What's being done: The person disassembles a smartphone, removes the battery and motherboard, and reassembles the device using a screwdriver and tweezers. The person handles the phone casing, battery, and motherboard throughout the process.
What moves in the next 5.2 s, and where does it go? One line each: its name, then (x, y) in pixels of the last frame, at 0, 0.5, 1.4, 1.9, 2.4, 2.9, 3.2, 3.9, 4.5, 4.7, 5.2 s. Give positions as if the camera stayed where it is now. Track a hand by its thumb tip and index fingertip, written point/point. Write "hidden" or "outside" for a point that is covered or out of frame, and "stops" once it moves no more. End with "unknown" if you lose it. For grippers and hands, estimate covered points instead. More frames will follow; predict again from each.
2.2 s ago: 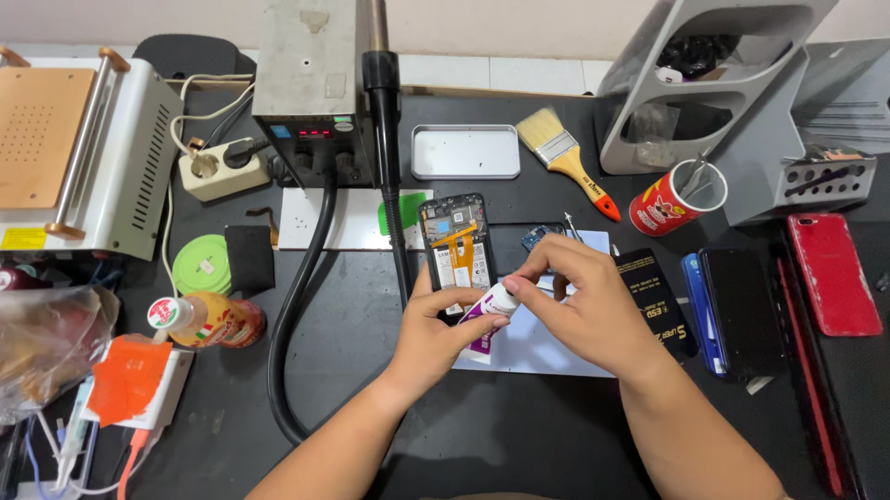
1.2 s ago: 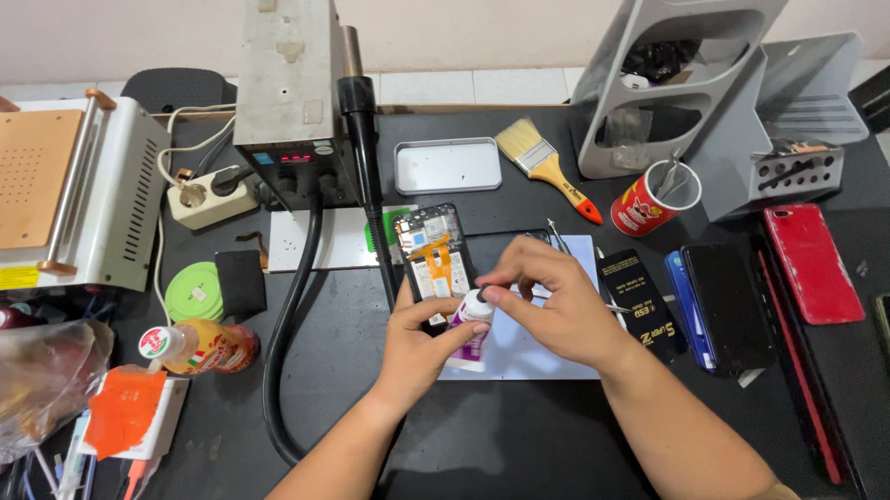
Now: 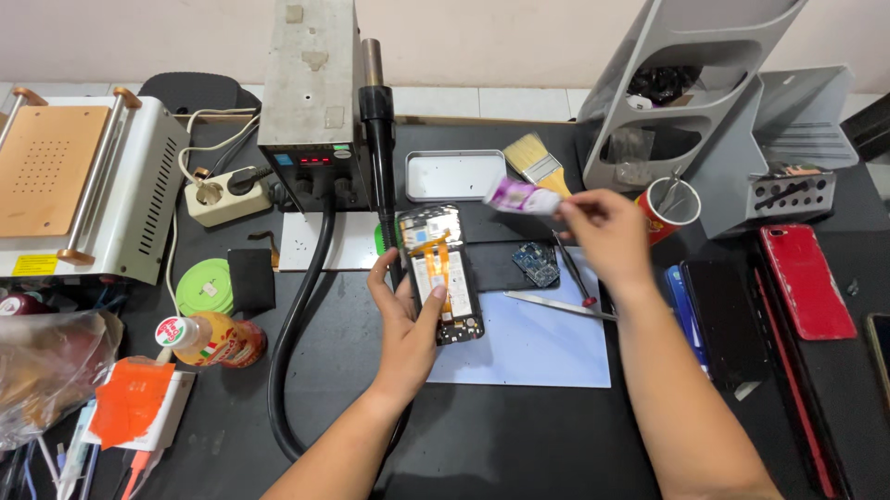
opened smartphone body with orange flex cable: (439, 274) (453, 282) (471, 290) (462, 286) (440, 273) (429, 273) (430, 272) (446, 278) (418, 266) (415, 265) (409, 264)
purple and white glue tube: (523, 199) (497, 227) stops
left hand: (438, 291)/(398, 253) (439, 294)/(438, 262) (461, 307)/(452, 270) (447, 297)/(455, 274) (430, 289)/(436, 266) (418, 287)/(425, 265) (420, 287)/(427, 264) (444, 297)/(431, 268) (415, 283)/(416, 258) (409, 282)/(408, 256) (406, 281)/(412, 256)
right hand: (565, 203)/(564, 198) (493, 309)/(489, 273) (514, 334)/(509, 309) (541, 324)/(553, 276) (623, 340)/(653, 287) (631, 331)/(659, 291) (631, 329)/(653, 298) (546, 327)/(564, 301) (464, 362)/(478, 334) (459, 372)/(463, 341) (431, 414)/(430, 358)

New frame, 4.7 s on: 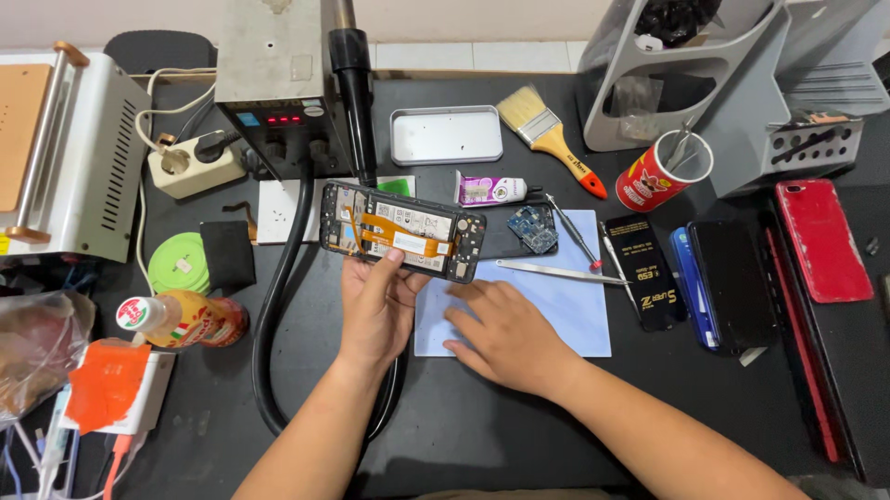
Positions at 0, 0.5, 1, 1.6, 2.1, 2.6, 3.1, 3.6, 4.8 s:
opened smartphone body with orange flex cable: (402, 232) (395, 231) (400, 229) (402, 232) (416, 234) (469, 275) (490, 313) stops
left hand: (395, 250)/(394, 222) (392, 250)/(399, 222) (391, 248)/(392, 224) (395, 253)/(401, 227) (410, 254)/(409, 226) (478, 297)/(466, 264) (501, 351)/(500, 273) (490, 347)/(500, 282) (485, 344)/(477, 289)
right hand: (451, 345)/(455, 312) (423, 387)/(422, 330) (407, 377)/(420, 316) (471, 333)/(472, 313) (550, 241)/(572, 214) (484, 325)/(502, 237) (507, 350)/(505, 279) (512, 353)/(503, 287) (455, 249)/(462, 214)

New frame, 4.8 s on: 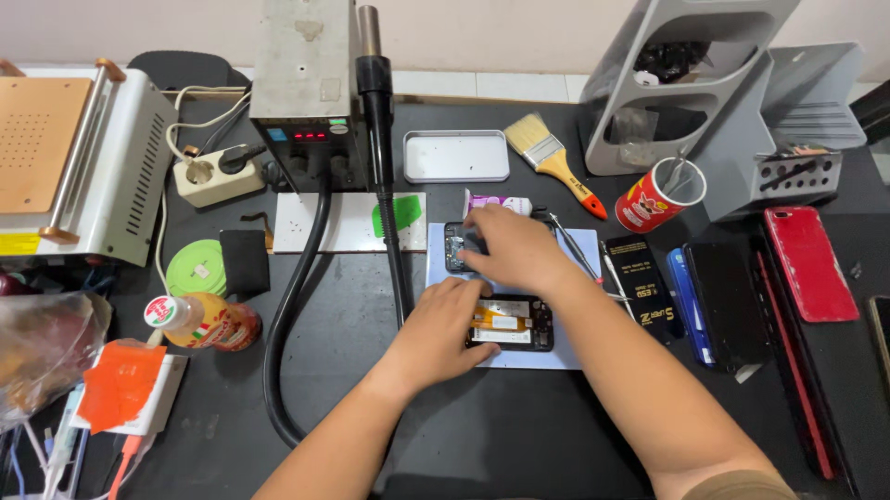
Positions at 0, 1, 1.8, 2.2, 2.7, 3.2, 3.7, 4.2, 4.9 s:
small blue charging board: (456, 249) (574, 288) hidden hidden hidden hidden (552, 282) (554, 283) (549, 301)
left hand: (493, 351)/(486, 297) (498, 351)/(507, 296) (528, 357)/(541, 319) (522, 359)/(535, 315) (525, 353)/(534, 313) (525, 343)/(537, 300) (526, 341)/(536, 294) (523, 344)/(531, 301) (524, 342)/(531, 299)
right hand: (464, 260)/(471, 228) (567, 293)/(570, 274) (569, 306)/(569, 289) (530, 459)/(523, 451) (556, 339)/(552, 321) (575, 286)/(580, 275) (568, 290)/(575, 273) (569, 288)/(572, 280) (562, 297)/(562, 289)

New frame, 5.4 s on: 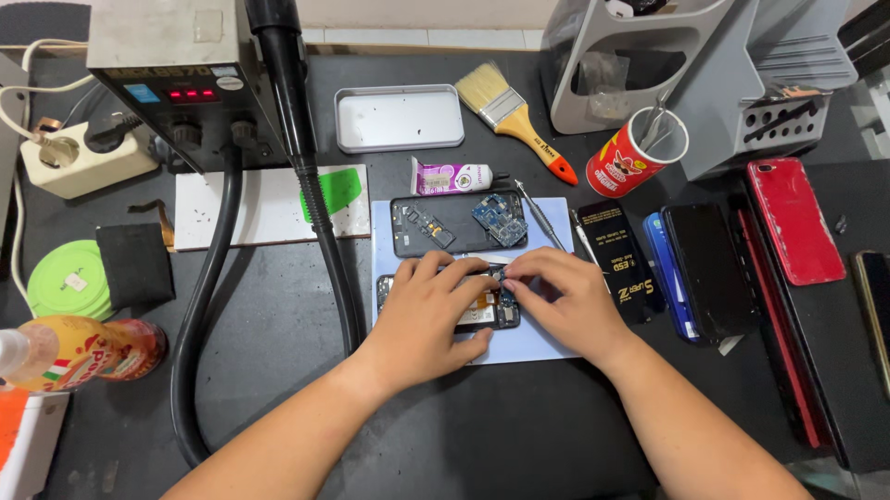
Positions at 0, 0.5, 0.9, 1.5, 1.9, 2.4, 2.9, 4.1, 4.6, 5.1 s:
right hand: (511, 287)/(512, 275) (515, 305)/(509, 278) (516, 305)/(507, 279) (517, 307)/(509, 284) (517, 309)/(513, 291) (521, 307)/(519, 293) (514, 298)/(513, 273) (528, 295)/(510, 272) stops

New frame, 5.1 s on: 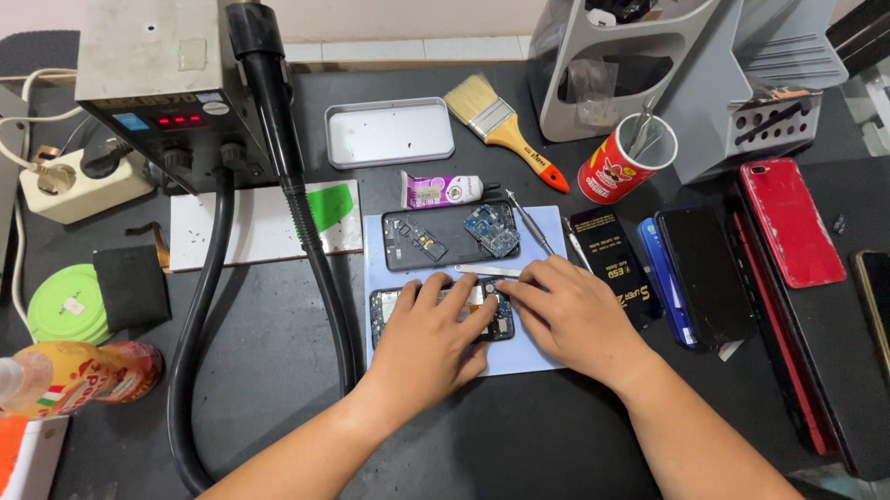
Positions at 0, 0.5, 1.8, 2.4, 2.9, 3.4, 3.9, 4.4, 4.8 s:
opened smartphone body with orange flex cable: (444, 314) (443, 314) (446, 322) (431, 342) (415, 348) (473, 275) (445, 272) (446, 279) (451, 282)
small blue charging board: (502, 306) (500, 307) (500, 310) hidden hidden hidden (454, 335) (455, 341) (460, 342)
left hand: (480, 351)/(490, 297) (481, 352)/(489, 296) (482, 351)/(468, 282) (402, 297)/(398, 286) (402, 299)/(392, 280) (424, 275)/(406, 236) (433, 268)/(433, 257) (420, 257)/(433, 258) (450, 280)/(442, 264)
right hand: (520, 310)/(504, 288) (527, 320)/(505, 302) (518, 330)/(499, 301) (483, 361)/(447, 285) (468, 362)/(440, 296) (451, 313)/(471, 256) (459, 303)/(461, 268) (457, 303)/(459, 274) (462, 298)/(464, 275)

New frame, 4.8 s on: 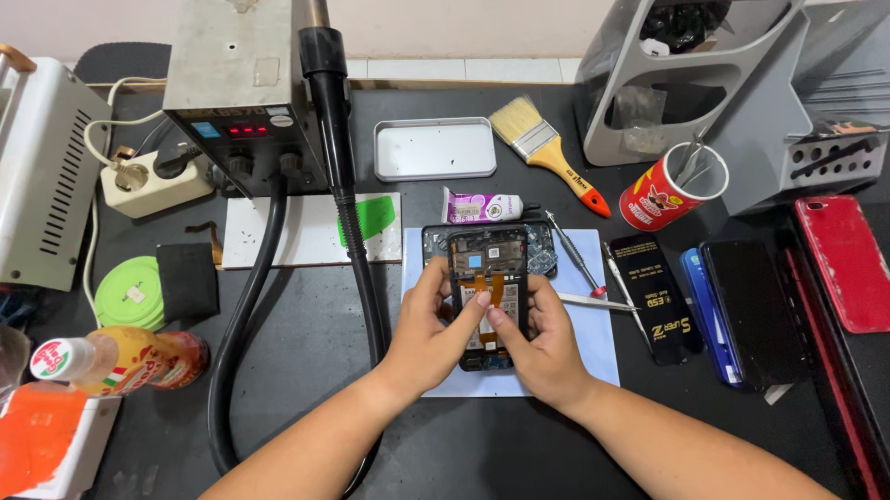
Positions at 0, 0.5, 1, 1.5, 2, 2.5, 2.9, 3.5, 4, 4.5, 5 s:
opened smartphone body with orange flex cable: (488, 299) (510, 293) (510, 294) (520, 290) (497, 298) (486, 347) (462, 337) (450, 332) stops
small blue charging board: (491, 360) (504, 357) (503, 357) (508, 354) (505, 366) (531, 391) hidden hidden hidden hidden hidden
left hand: (486, 296)/(477, 279) (437, 266)/(449, 271) (441, 266)/(454, 237) (451, 273)/(422, 222) (446, 272)/(406, 224) (449, 287)/(428, 242) (472, 337)/(448, 269) (524, 490)/(535, 368) (532, 498)/(548, 383) (524, 498)/(543, 373) outside/(544, 382)
right hand: (495, 315)/(498, 291) (514, 306)/(517, 283) (517, 309)/(519, 287) (524, 305)/(529, 285) (503, 311)/(517, 263) (491, 351)/(475, 299) (481, 346)/(468, 306) (558, 283)/(524, 290) (562, 299)/(525, 313) (554, 307)/(515, 310) (561, 310)/(520, 315)

